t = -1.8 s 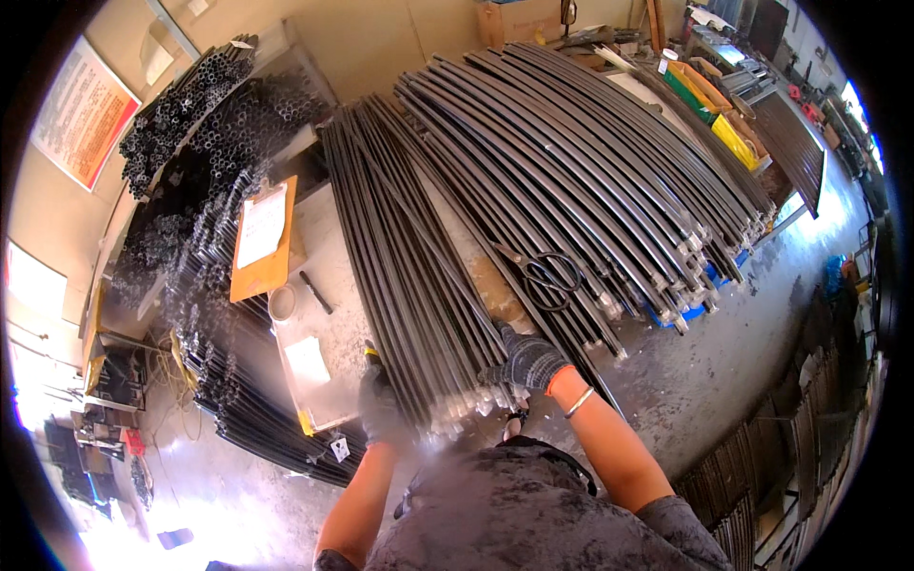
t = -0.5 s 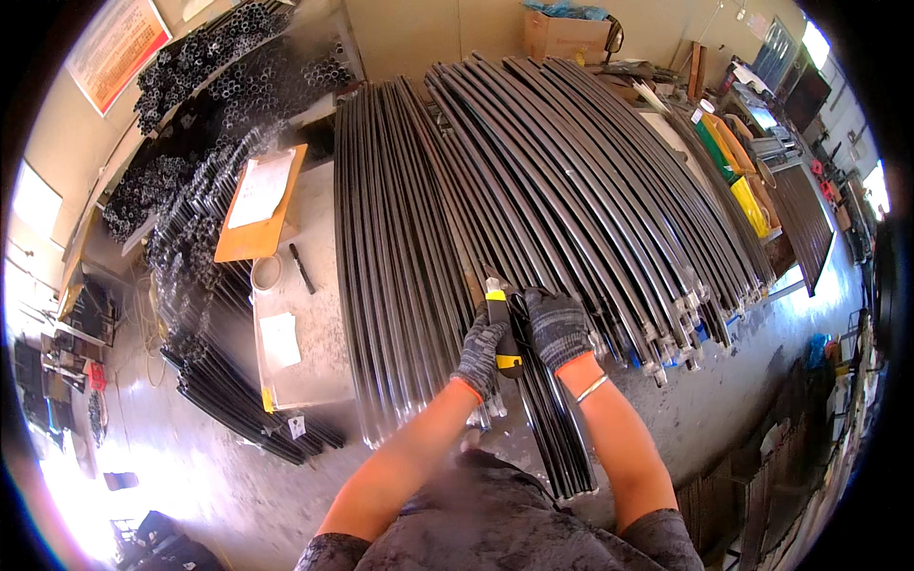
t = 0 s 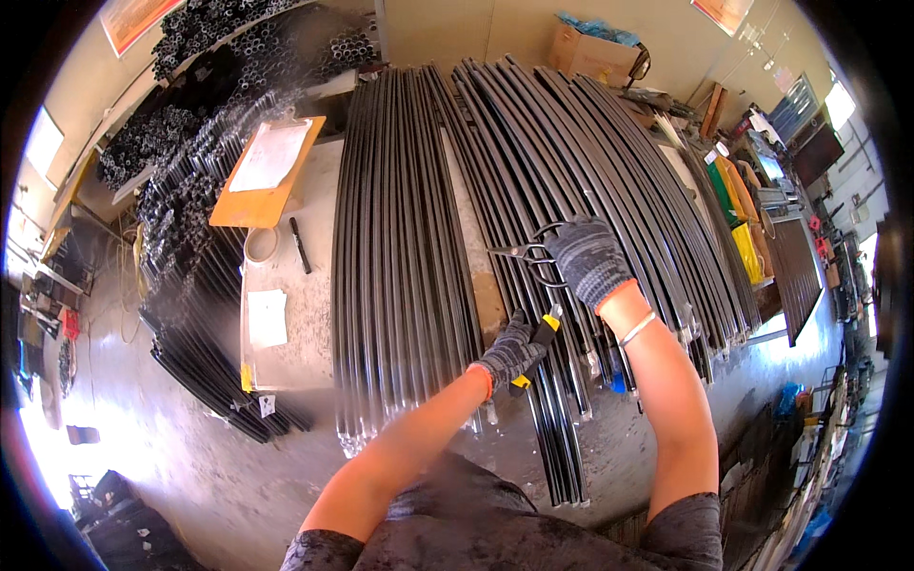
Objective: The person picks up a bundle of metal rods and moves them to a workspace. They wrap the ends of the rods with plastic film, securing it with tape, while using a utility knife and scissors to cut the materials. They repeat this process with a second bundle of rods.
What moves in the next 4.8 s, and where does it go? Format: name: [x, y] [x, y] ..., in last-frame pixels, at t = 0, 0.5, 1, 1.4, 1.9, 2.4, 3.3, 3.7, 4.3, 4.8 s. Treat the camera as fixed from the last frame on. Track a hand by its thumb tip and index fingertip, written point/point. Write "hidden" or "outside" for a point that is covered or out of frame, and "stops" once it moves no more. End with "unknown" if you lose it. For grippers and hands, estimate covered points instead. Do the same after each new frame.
yellow and black utility knife: [537, 347] [539, 347] [532, 323] [613, 267] stops
left hand: [539, 351]/[530, 324] [542, 352]/[527, 321] [535, 333]/[528, 315] [509, 348]/[504, 317] [328, 359]/[328, 337] [372, 357]/[376, 332] [362, 347]/[373, 319] [367, 346]/[371, 329] [364, 349]/[373, 323] [368, 337]/[371, 307]
right hand: [563, 253]/[562, 244] [548, 235]/[542, 227] [543, 356]/[547, 331] [616, 285]/[623, 272] [574, 382]/[581, 368] [427, 476]/[428, 464] [362, 464]/[362, 459] [376, 432]/[369, 430] [396, 447]/[397, 438] [365, 438]/[368, 439]

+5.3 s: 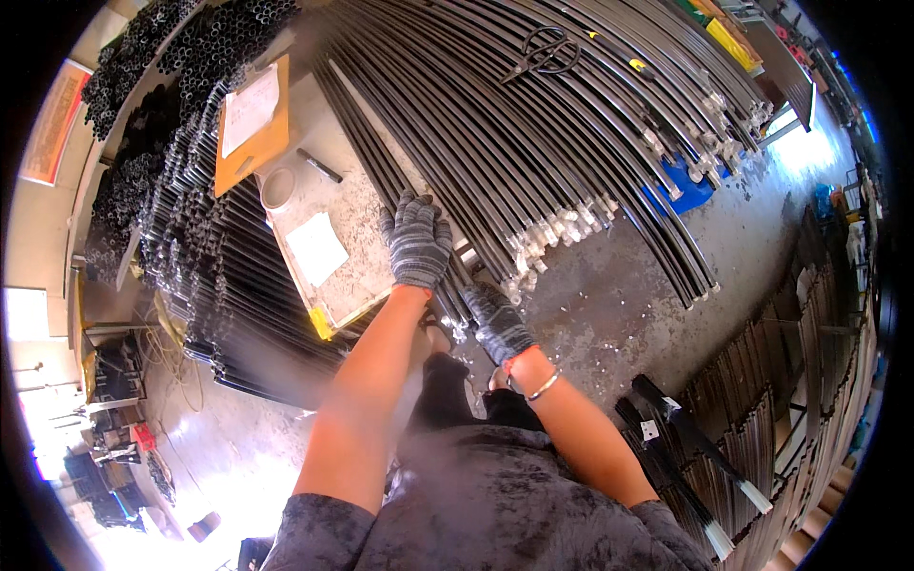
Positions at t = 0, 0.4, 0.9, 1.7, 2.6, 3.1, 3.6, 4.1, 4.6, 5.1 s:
left hand: [441, 223]/[436, 206] [445, 224]/[435, 203] [439, 210]/[424, 182] [446, 222]/[428, 187] [460, 217]/[440, 183] [458, 220]/[448, 202] [465, 216]/[447, 186] [458, 221]/[453, 204] [455, 215]/[452, 198] [463, 219]/[461, 191]
right hand: [466, 300]/[465, 287] [510, 351]/[515, 343] [484, 287]/[488, 289] [506, 343]/[507, 352] [516, 333]/[519, 326] [505, 289]/[505, 268] [527, 293]/[524, 296] [531, 348]/[532, 332] [521, 297]/[537, 274] [520, 289]/[525, 281]

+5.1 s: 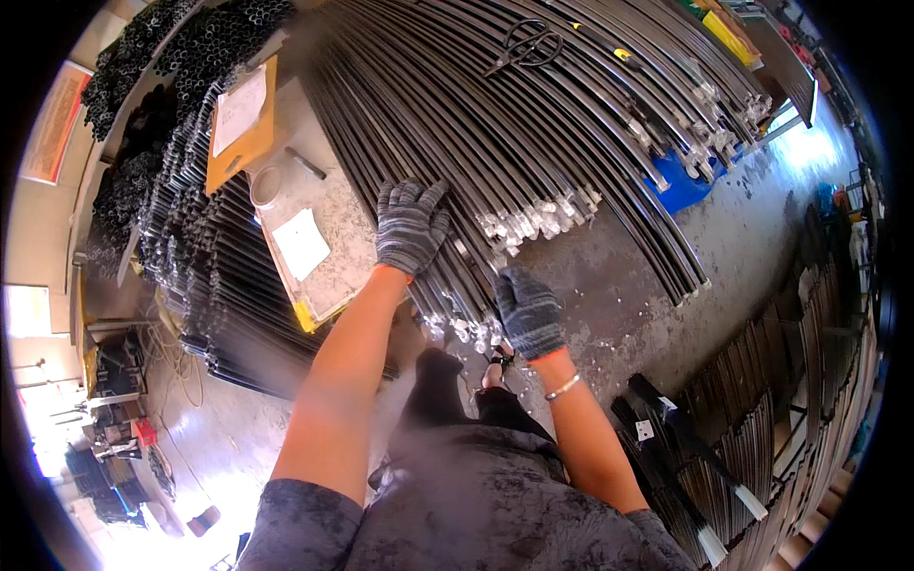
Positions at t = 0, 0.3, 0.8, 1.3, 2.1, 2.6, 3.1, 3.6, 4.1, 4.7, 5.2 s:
left hand: [443, 213]/[441, 185] [446, 212]/[441, 190] [444, 220]/[447, 199] [449, 227]/[453, 204] [448, 225]/[447, 210] [449, 225]/[448, 207] [448, 227]/[446, 215] [451, 228]/[449, 207] [438, 215]/[443, 218] [399, 252]/[355, 226] [433, 271]/[399, 240]
right hand: [499, 283]/[506, 276] [497, 292]/[504, 287] [518, 319]/[516, 306] [501, 309]/[508, 303] [500, 311]/[503, 296] [490, 278]/[487, 273] [512, 330]/[509, 315] [504, 270]/[504, 268] [495, 351]/[496, 334] [502, 302]/[510, 276] [492, 250]/[502, 235]

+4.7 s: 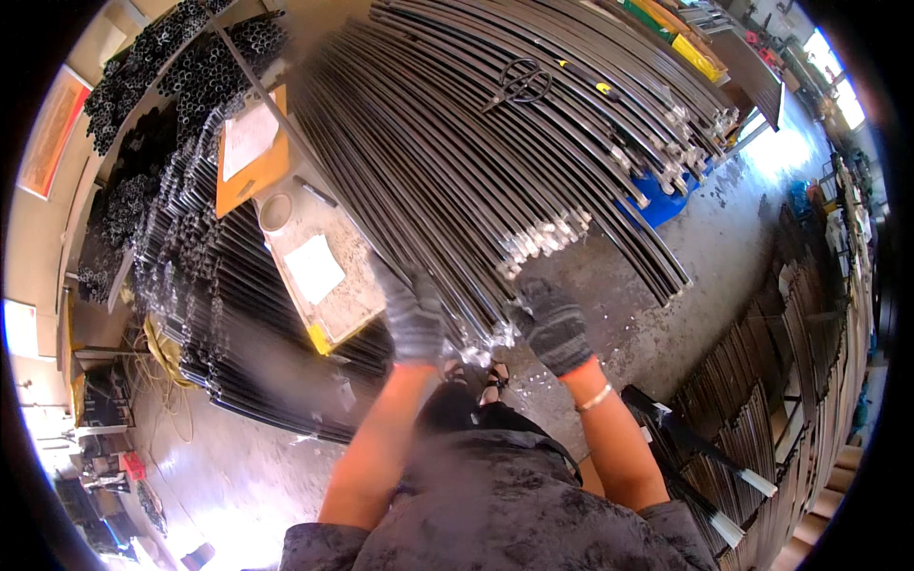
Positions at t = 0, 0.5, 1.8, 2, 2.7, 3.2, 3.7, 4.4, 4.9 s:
small bunch of metal rods: hidden hidden hidden hidden [445, 197] [441, 182] [462, 138] [459, 149] [433, 155]
left hand: [421, 272]/[379, 248] [447, 290]/[414, 263] [425, 286]/[392, 265] [444, 283]/[420, 258] [462, 262]/[433, 242] [500, 216]/[507, 211] [511, 153]/[511, 144] [531, 184]/[528, 172] [516, 193]/[511, 182]
right hand: [514, 314]/[520, 291] [497, 271]/[505, 257] [494, 269]/[487, 271] [491, 258]/[492, 259] [530, 345]/[521, 314] [540, 349]/[529, 321] [609, 366]/[615, 355] [584, 347]/[581, 327] [552, 342]/[546, 330]

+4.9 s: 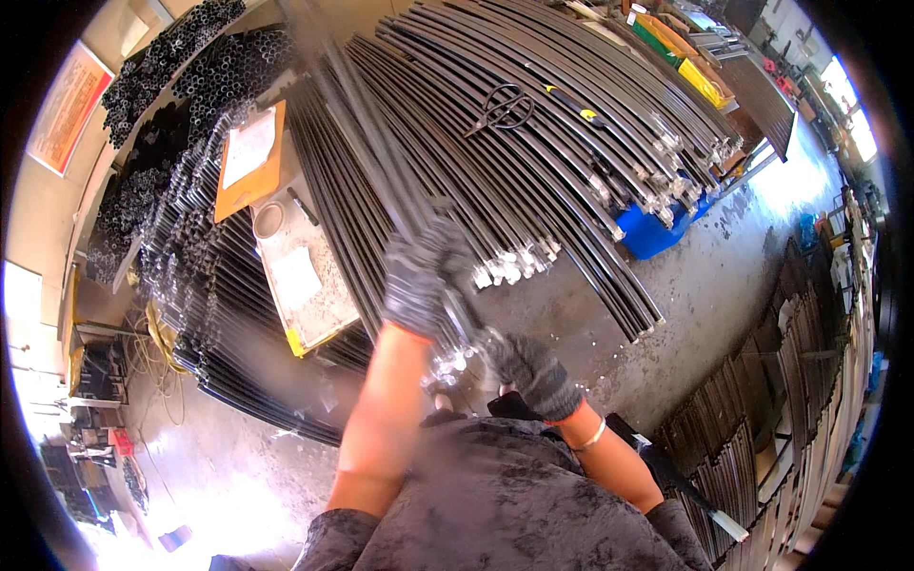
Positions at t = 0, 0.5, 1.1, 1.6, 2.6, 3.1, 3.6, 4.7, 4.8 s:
small bunch of metal rods: [388, 186] [354, 231] hidden hidden hidden hidden hidden hidden hidden
left hand: [456, 226]/[456, 214] [399, 289]/[363, 258] [426, 309]/[389, 276] [461, 240]/[463, 245] [388, 302]/[360, 276] [391, 302]/[368, 279] [444, 244]/[437, 231] [431, 277]/[421, 267] [432, 261]/[434, 258]
right hand: [499, 368]/[496, 356] [508, 318]/[507, 286] [475, 282]/[473, 277] [487, 337]/[486, 329] [456, 292]/[452, 295] [477, 312]/[477, 310] [492, 360]/[490, 339] [468, 283]/[467, 290] [473, 296]/[471, 303]

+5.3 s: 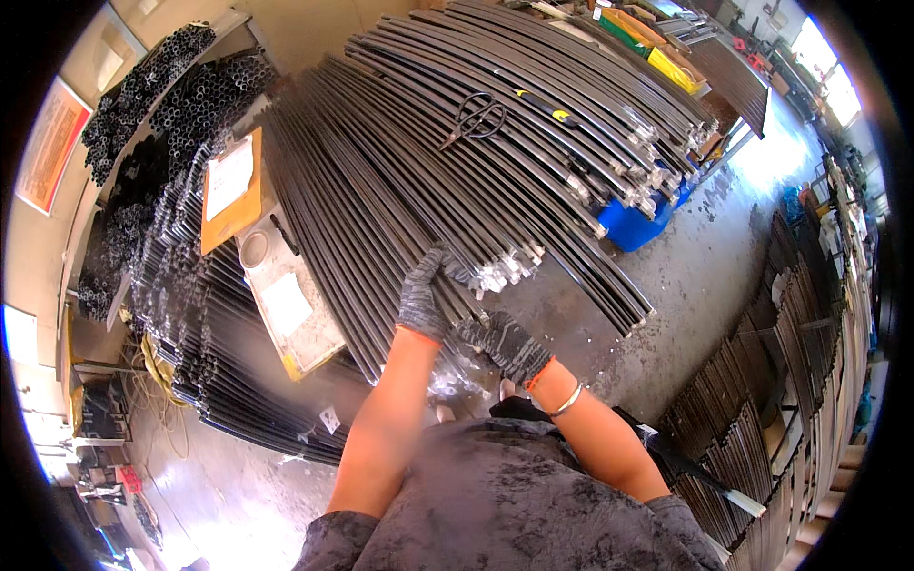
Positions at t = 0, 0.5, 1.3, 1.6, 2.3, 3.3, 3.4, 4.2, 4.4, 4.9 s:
small bunch of metal rods: [400, 221] [435, 192] [347, 194] [362, 236] hidden hidden hidden hidden hidden hidden
left hand: [440, 248]/[446, 252] [495, 251]/[495, 243] [420, 277]/[410, 268] [414, 296]/[381, 277] [441, 290]/[443, 270] [447, 295]/[449, 269] [450, 288]/[445, 263] [449, 249]/[454, 248] stops
right hand: [461, 335]/[460, 335] [527, 370]/[521, 356] [505, 336]/[510, 302] [470, 319]/[476, 290] [475, 354]/[469, 336] [475, 283]/[474, 274] [476, 288]/[476, 276] [502, 350]/[495, 342] [485, 346]/[482, 313] [478, 328]/[472, 311]

